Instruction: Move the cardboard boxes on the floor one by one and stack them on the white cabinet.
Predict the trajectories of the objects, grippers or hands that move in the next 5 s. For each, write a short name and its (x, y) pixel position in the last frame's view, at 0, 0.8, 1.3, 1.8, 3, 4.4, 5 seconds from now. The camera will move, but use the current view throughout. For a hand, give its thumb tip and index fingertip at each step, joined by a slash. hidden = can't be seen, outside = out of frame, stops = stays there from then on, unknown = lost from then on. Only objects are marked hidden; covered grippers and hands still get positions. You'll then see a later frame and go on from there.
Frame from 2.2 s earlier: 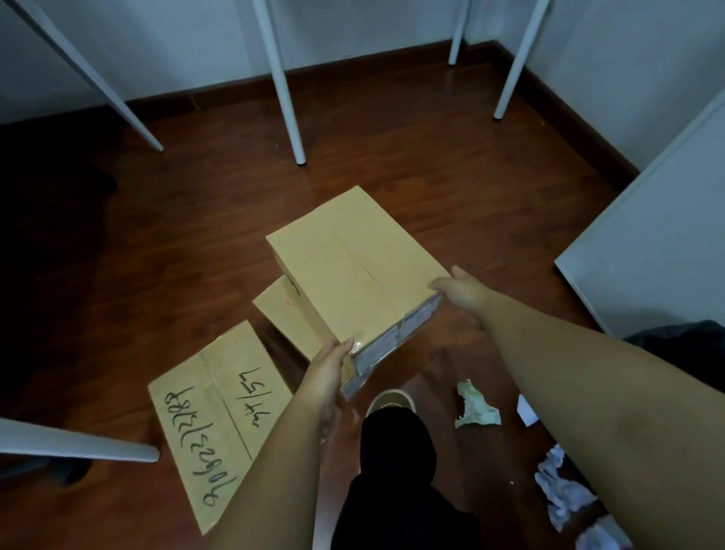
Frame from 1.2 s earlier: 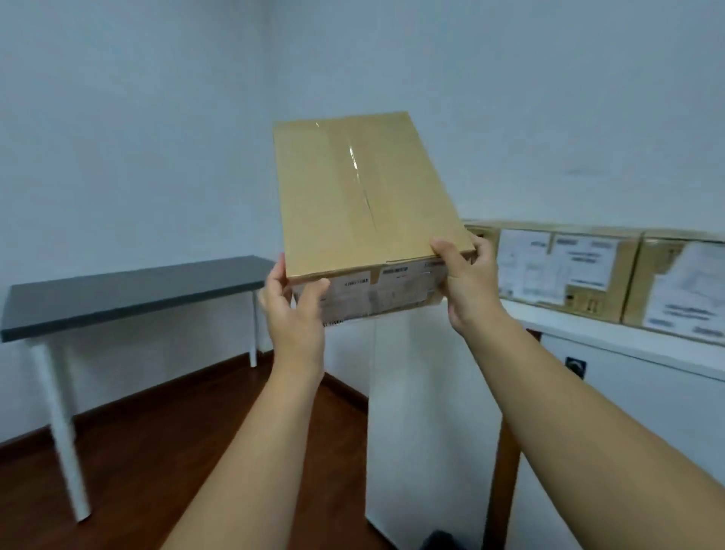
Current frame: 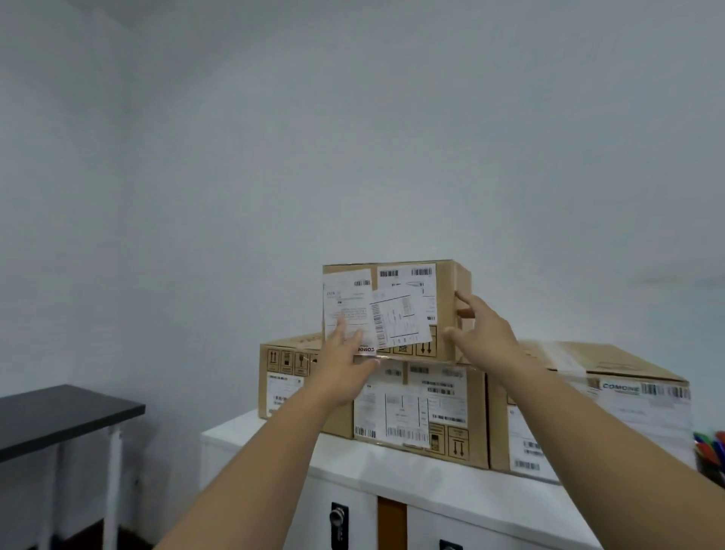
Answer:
plain-topped cardboard box with labels: (394, 310) (318, 315) (301, 317) (293, 319) stops
cardboard box with small red mark: hidden hidden hidden hidden hidden outside (421, 327)
left hand: (378, 357)/(362, 324) (333, 364)/(315, 333) (318, 374)/(303, 337) (254, 443)/(235, 405) unknown
right hand: (441, 326)/(457, 286) (354, 332)/(381, 296) (336, 332)/(360, 301) (278, 393)/(279, 365) unknown

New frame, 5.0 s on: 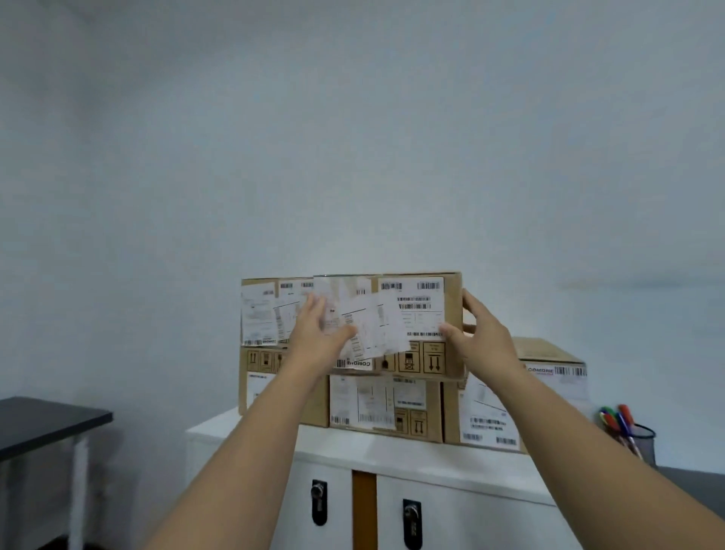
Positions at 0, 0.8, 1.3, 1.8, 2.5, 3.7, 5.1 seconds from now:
cardboard box with small red mark: (389, 325) (384, 311) stops
left hand: (356, 324)/(322, 292) (370, 380)/(358, 352) (164, 521)/(157, 488) unknown
right hand: (439, 321)/(458, 285) (428, 337)/(433, 309) (265, 515)/(260, 501) unknown

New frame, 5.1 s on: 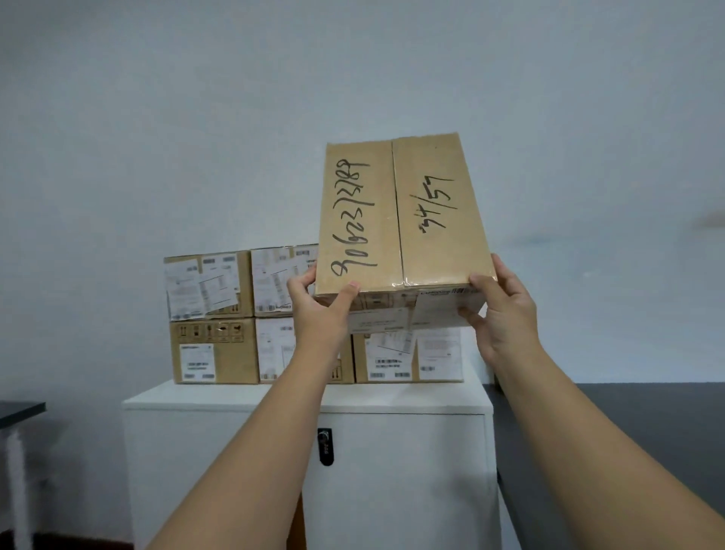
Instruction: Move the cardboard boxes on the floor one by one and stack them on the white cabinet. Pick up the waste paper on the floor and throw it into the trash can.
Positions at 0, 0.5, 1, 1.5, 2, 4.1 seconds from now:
cardboard box with handwritten numbers: (402, 227) (423, 273) (404, 271) (407, 269) hidden hidden
left hand: (357, 283)/(322, 269) (392, 293)/(356, 256) (398, 343)/(383, 309) (387, 357)/(374, 323) (284, 537)/(260, 500) outside
right hand: (469, 277)/(484, 254) (463, 304)/(488, 262) (447, 326)/(448, 298) (441, 332)/(440, 305) (327, 523)/(311, 507) outside

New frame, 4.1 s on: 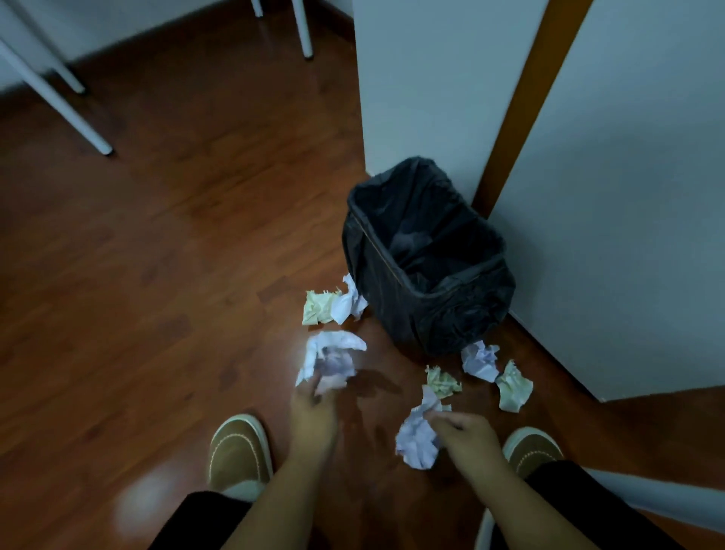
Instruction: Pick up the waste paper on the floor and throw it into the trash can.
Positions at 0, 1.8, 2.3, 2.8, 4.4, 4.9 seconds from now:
crumpled white paper: (330, 357) (403, 234) (403, 234) (403, 234) hidden hidden
crumpled white paper: (420, 431) (434, 257) (434, 257) (434, 257) hidden hidden
crumpled white paper: (349, 301) (349, 301) (349, 301) (342, 303) (423, 253) (423, 253)
crumpled pale green paper: (319, 307) (319, 307) (319, 307) (319, 307) (319, 307) (304, 325)
small crumpled pale green paper: (442, 381) (442, 381) (433, 385) (425, 389) (399, 242) (399, 242)
crumpled white paper: (480, 361) (480, 361) (480, 361) (480, 361) (480, 361) (458, 385)
crumpled pale green paper: (513, 388) (513, 388) (513, 388) (513, 388) (513, 388) (487, 425)

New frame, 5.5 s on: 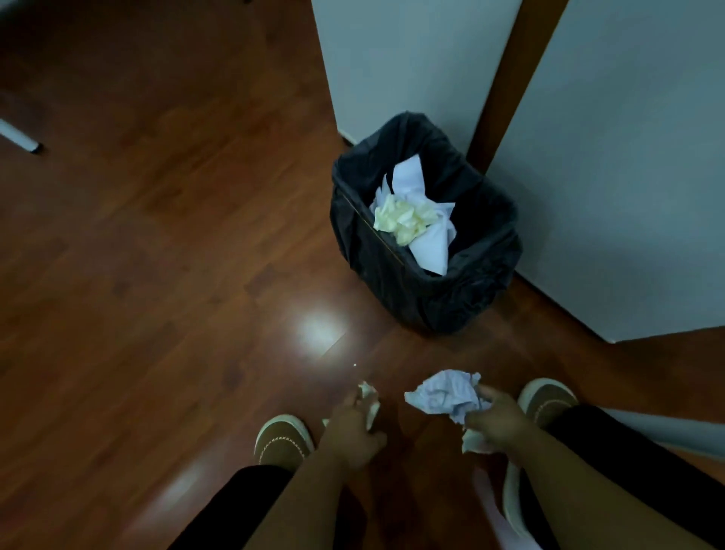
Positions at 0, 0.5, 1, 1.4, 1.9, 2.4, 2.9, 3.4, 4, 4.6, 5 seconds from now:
trash can with black liner: (426, 225) (426, 225) (426, 225) (422, 232) (468, 249) (576, 305) (635, 344) stops
crumpled pale green paper: (365, 406) (424, 130) (553, 222) (629, 275) stops
crumpled white paper: (446, 394) (538, 227) (646, 329) stops
crumpled pale green paper: (476, 440) (521, 293) (463, 193) outside stops
left hand: (385, 437)/(374, 388) (480, 188)/(434, 102) (332, 230)/(325, 207) (353, 178)/(337, 148) (391, 216)/(385, 196) (506, 291)/(498, 264) (569, 359)/(549, 282) (446, 513)/(415, 443) (410, 401)/(394, 348) (441, 298)/(433, 264) (438, 267)/(436, 245)
right hand: (458, 421)/(455, 404) (544, 268)/(561, 240) (453, 204)/(488, 106) (490, 216)/(514, 187) (521, 273)/(565, 243) (679, 346)/(695, 306) (716, 442)/outside (658, 501)/(637, 475) (511, 388)/(493, 364) (525, 304)/(532, 246) (523, 295)/(534, 255)

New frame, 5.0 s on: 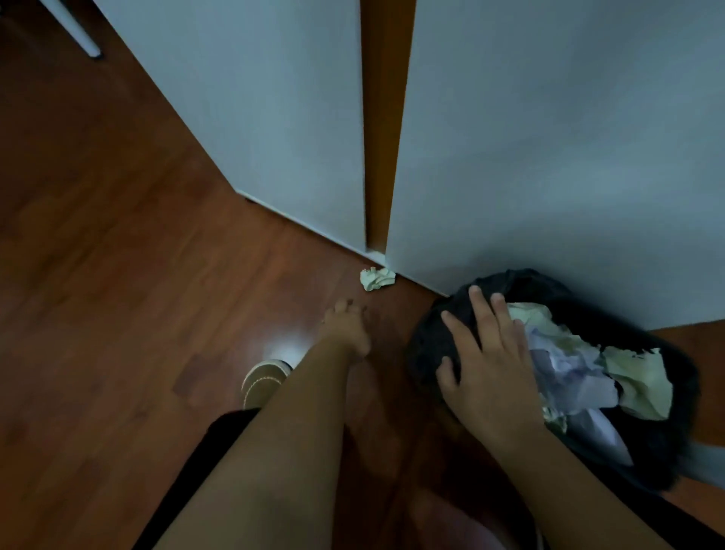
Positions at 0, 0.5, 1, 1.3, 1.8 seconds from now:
small pale green paper scrap: (377, 278) (377, 278) (380, 288) (388, 273) (572, 371)
left hand: (368, 329)/(362, 302) (372, 298)/(372, 270) (377, 313)/(368, 280) (390, 312)/(379, 272) (541, 423)/(533, 349)
right hand: (449, 364)/(450, 318) (448, 357)/(433, 335) (447, 352)/(431, 339) (451, 352)/(437, 333) outside/(606, 529)

